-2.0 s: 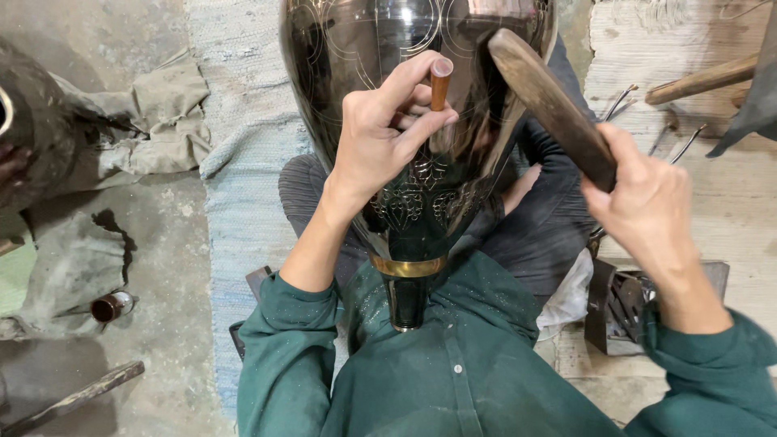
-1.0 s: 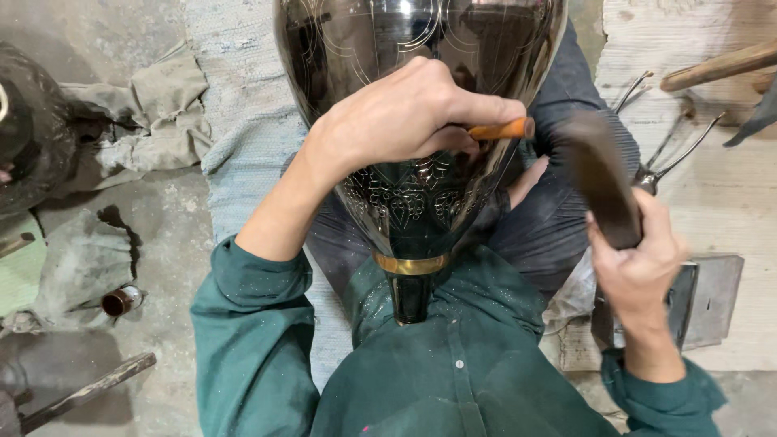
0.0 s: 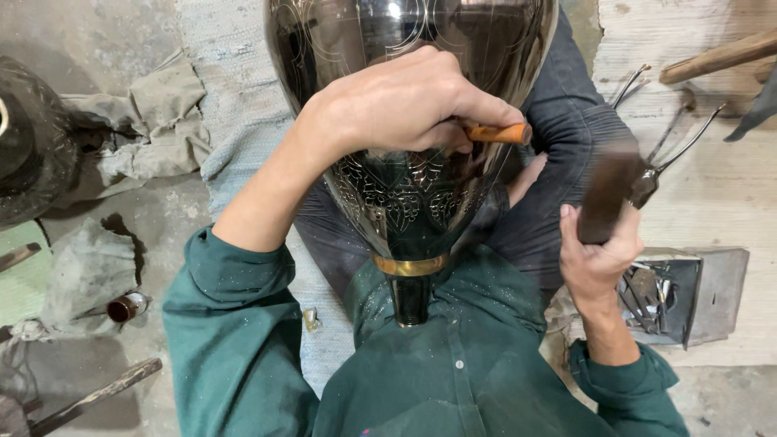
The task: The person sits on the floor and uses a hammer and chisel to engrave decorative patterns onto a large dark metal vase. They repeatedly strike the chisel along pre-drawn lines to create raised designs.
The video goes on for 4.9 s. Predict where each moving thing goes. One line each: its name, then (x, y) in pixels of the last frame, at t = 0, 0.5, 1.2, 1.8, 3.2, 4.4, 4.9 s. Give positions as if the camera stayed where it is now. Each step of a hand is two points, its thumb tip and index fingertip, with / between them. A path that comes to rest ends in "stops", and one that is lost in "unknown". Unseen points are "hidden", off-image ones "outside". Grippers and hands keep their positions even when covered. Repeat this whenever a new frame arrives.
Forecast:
orange-handled chisel: (493, 134) (466, 92) (417, 75) (435, 71) (465, 104) (497, 147) (481, 120)
flat wooden mallet: (607, 197) (635, 116) (579, 64) (729, 52) (591, 124) (554, 190) (609, 165)
left hand: (465, 148)/(524, 116) (453, 119)/(477, 68) (435, 88)/(416, 37) (442, 99)/(435, 43) (457, 131)/(476, 76) (469, 154)/(515, 130) (462, 136)/(502, 99)
right hand: (564, 195)/(599, 177) (641, 160)/(672, 122) (659, 101)/(649, 52) (678, 97)/(676, 58) (631, 171)/(643, 144) (549, 201)/(581, 188) (578, 185)/(609, 165)

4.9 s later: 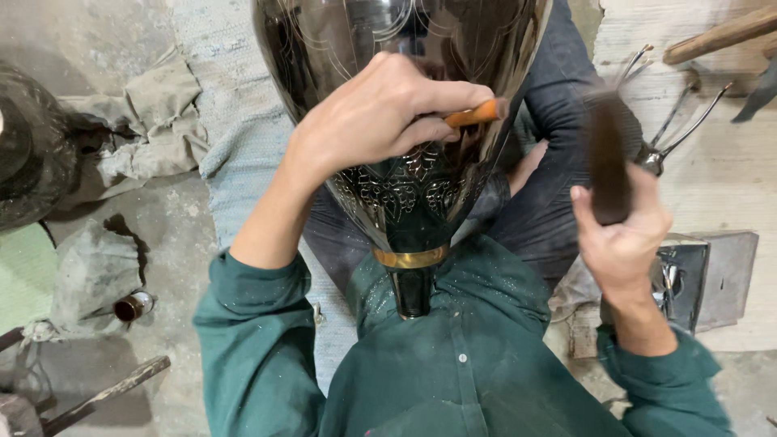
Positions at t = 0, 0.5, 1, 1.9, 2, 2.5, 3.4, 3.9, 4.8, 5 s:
orange-handled chisel: (474, 115) (415, 90) (395, 89) (413, 80) (435, 99) (478, 125) (436, 105) (463, 129) (382, 79) (393, 84)
flat wooden mallet: (608, 158) (634, 49) (545, 57) (609, 66) (568, 95) (602, 155) (597, 104) (589, 138) (564, 118) (561, 90)
left hand: (455, 132)/(494, 93) (422, 105)/(416, 62) (417, 97)/(389, 58) (431, 99)/(421, 53) (439, 124)/(440, 81) (454, 131)/(495, 102) (440, 132)/(439, 84) (446, 146)/(472, 111) (410, 103)/(387, 63) (417, 103)/(388, 48)
right hand: (576, 178)/(608, 157) (654, 123)/(647, 55) (643, 91)/(624, 49) (654, 123)/(660, 86) (631, 152)/(635, 110) (584, 185)/(609, 168) (637, 154)/(646, 111) (619, 174)/(637, 142) (610, 168)/(607, 124) (617, 143)/(609, 96)

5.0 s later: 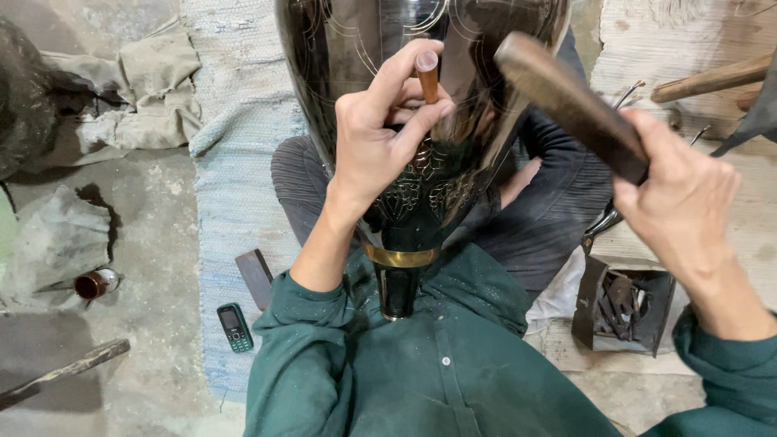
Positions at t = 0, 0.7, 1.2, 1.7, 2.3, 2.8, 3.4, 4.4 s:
orange-handled chisel: (429, 80) (421, 96) (389, 133) (385, 124) (427, 98) (470, 73) (445, 52) (432, 79)
flat wooden mallet: (577, 107) (562, 56) (459, 158) (551, 51) (494, 78) (609, 61) (580, 86) (574, 66)
left hand: (447, 102)/(432, 43) (437, 99)/(418, 90) (404, 152)/(420, 122) (417, 107)/(390, 110) (425, 104)/(408, 109) (471, 102)/(482, 45) (457, 81)/(450, 27) (445, 101)/(437, 53)
right hand: (623, 161)/(622, 117) (684, 82)/(654, 30) (654, 93)/(566, 48) (668, 61)/(621, 17) (684, 68)/(640, 21) (676, 108)/(685, 48) (648, 139)/(644, 90) (668, 116)/(660, 67)

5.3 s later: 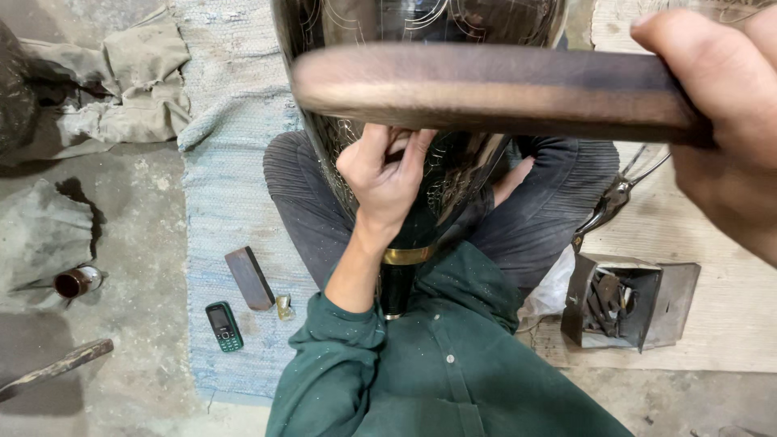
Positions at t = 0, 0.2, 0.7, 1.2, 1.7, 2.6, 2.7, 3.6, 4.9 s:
orange-handled chisel: hidden hidden (397, 132) (438, 100) (499, 117) (505, 111) (506, 111) (451, 99) (446, 115)
flat wooden mallet: (510, 90) (475, 149) (510, 88) (563, 70) (596, 143) (621, 153) (629, 172) (586, 92) (573, 89)
left hand: (426, 120)/(408, 113) (426, 141)/(415, 130) (427, 125)/(398, 125) (451, 117)/(435, 103) (485, 136)/(524, 100) (485, 131)/(525, 95) (486, 131)/(520, 96) (463, 113)/(461, 70) (454, 129)/(444, 111)
right hand: (687, 92)/(651, 51) (682, 128)/(617, 74) (674, 96)/(648, 55) (691, 110)/(673, 58) (624, 190)/(651, 166) (607, 191)/(630, 176) (604, 190)/(627, 182) (688, 131)/(674, 95) (686, 109)/(661, 68)

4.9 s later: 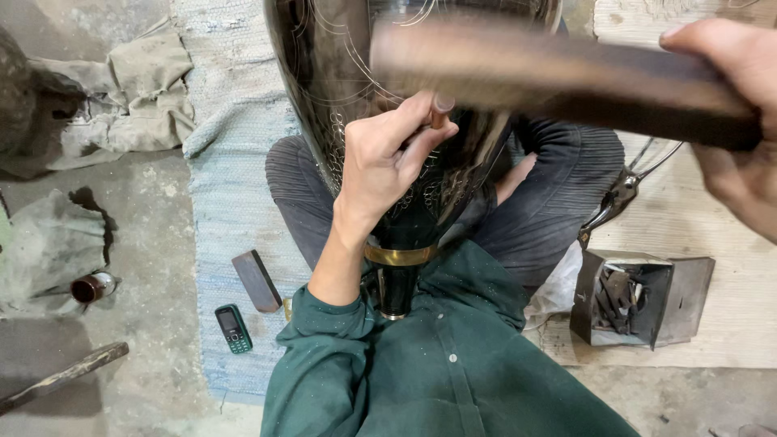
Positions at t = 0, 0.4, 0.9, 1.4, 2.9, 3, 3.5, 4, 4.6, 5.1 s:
orange-handled chisel: (439, 113) (431, 127) (430, 123) (425, 127) (531, 171) (525, 173) (522, 180) (518, 142) (515, 145) (503, 150)
flat wooden mallet: (571, 80) (558, 99) (543, 80) (560, 87) (612, 223) (550, 222) (597, 250) (548, 210) (599, 177) (571, 184)
left hand: (448, 127)/(438, 109) (448, 129)/(431, 126) (441, 132)/(429, 113) (442, 133)/(426, 121) (506, 183)/(550, 164) (504, 179)/(540, 165) (495, 189)/(544, 177) (506, 163)/(539, 130) (504, 169)/(536, 136) (500, 169)/(520, 134)
right hand: (694, 97)/(662, 54) (681, 116)/(648, 68) (672, 124)/(652, 75) (695, 158)/(658, 92) (547, 245)/(571, 233) (539, 252)/(563, 236) (537, 259)/(560, 248) (541, 252)/(566, 224) (604, 218)/(634, 186) (611, 222)/(624, 191)

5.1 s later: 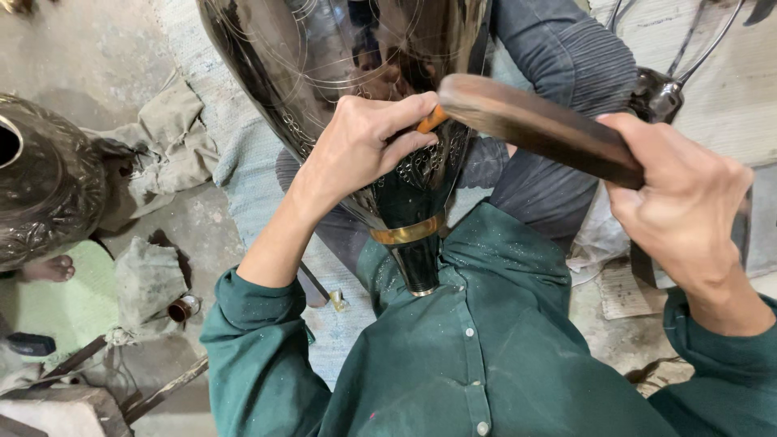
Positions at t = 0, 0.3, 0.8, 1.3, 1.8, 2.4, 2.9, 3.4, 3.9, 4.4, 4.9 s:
orange-handled chisel: (431, 119) (417, 92) (451, 110) (433, 102) (454, 121) (401, 108) (414, 104) (342, 121) (428, 108) (470, 131) (456, 124)
flat wooden mallet: (544, 129) (607, 107) (535, 154) (553, 126) (547, 150) (524, 91) (554, 65) (519, 83) (522, 101) (597, 142) (538, 158)
left hand: (437, 139)/(441, 97) (428, 116)/(425, 72) (434, 136)/(470, 89) (435, 122)/(436, 83) (440, 139)/(470, 108) (415, 119)/(404, 86) (421, 125)/(418, 91) (382, 115)/(354, 91) (438, 131)/(433, 89) (456, 147)/(488, 118) (445, 145)/(461, 110)
right hand: (607, 161)/(606, 120) (594, 164)/(627, 128) (537, 195)/(552, 170) (581, 172)/(604, 130) (555, 184)/(574, 160) (624, 133)/(593, 71) (611, 129)/(595, 60) (605, 128)/(589, 62) (562, 140)/(567, 100) (561, 176)/(587, 149) (550, 201)/(574, 168)

